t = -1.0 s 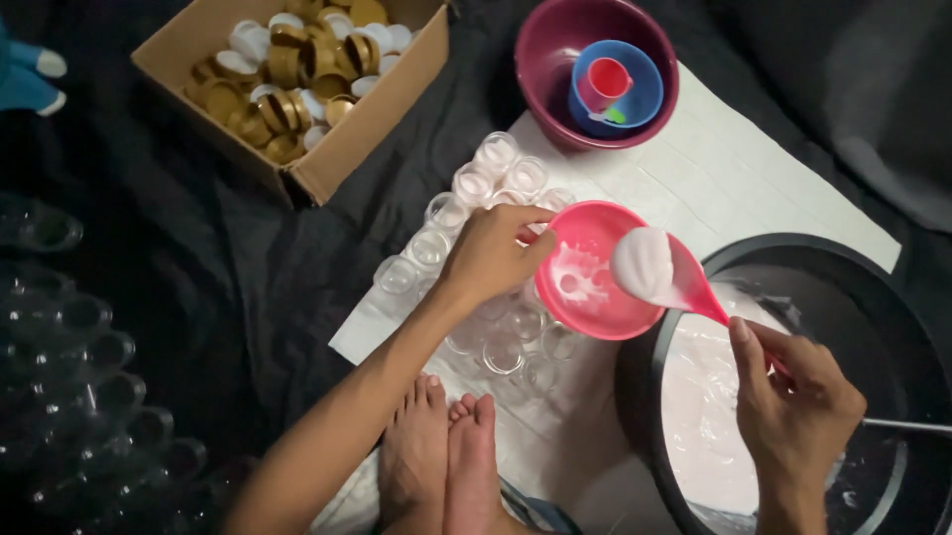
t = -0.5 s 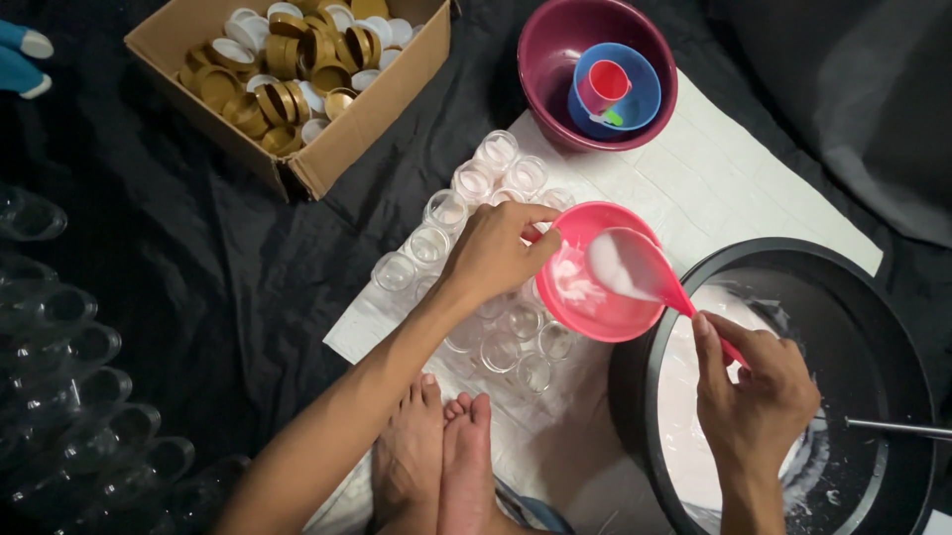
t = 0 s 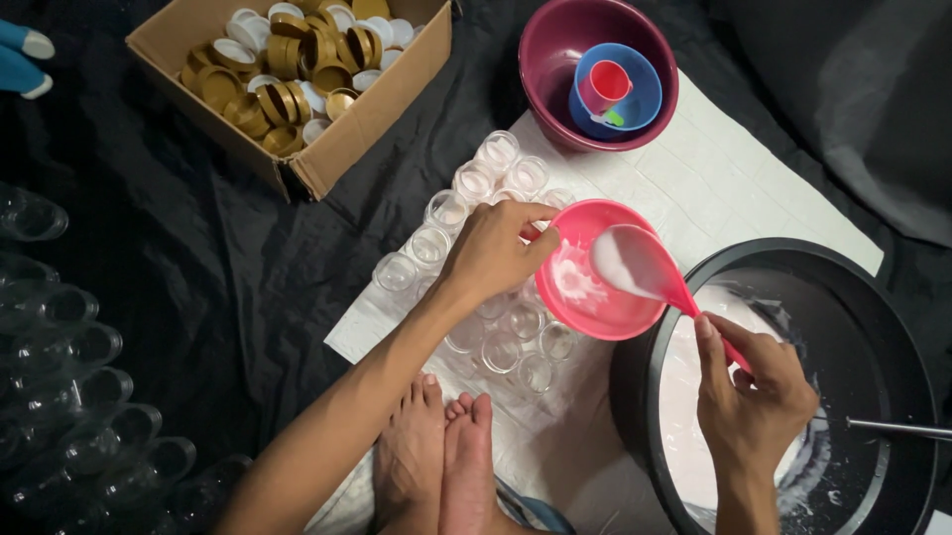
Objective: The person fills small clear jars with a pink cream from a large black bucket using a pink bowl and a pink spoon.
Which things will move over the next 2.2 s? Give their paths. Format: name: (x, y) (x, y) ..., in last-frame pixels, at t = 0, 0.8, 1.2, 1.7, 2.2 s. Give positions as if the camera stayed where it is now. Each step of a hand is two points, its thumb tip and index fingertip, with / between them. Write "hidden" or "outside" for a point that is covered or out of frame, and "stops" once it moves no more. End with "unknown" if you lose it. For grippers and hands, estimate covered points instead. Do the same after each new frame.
pink bowl-shaped funnel: (599, 270) (600, 268) (600, 264) (609, 260) (590, 333)
pink spoon: (669, 284) (666, 293) (698, 292) (810, 373) (746, 385)
left hand: (554, 232)/(565, 220) (551, 230)/(561, 220) (548, 227)/(555, 218) (545, 225)/(548, 206) (545, 294)/(551, 275)
right hand: (700, 322)/(708, 316) (712, 317)/(693, 326) (749, 324)/(724, 331) (847, 417)/(820, 431) (767, 418)/(771, 417)

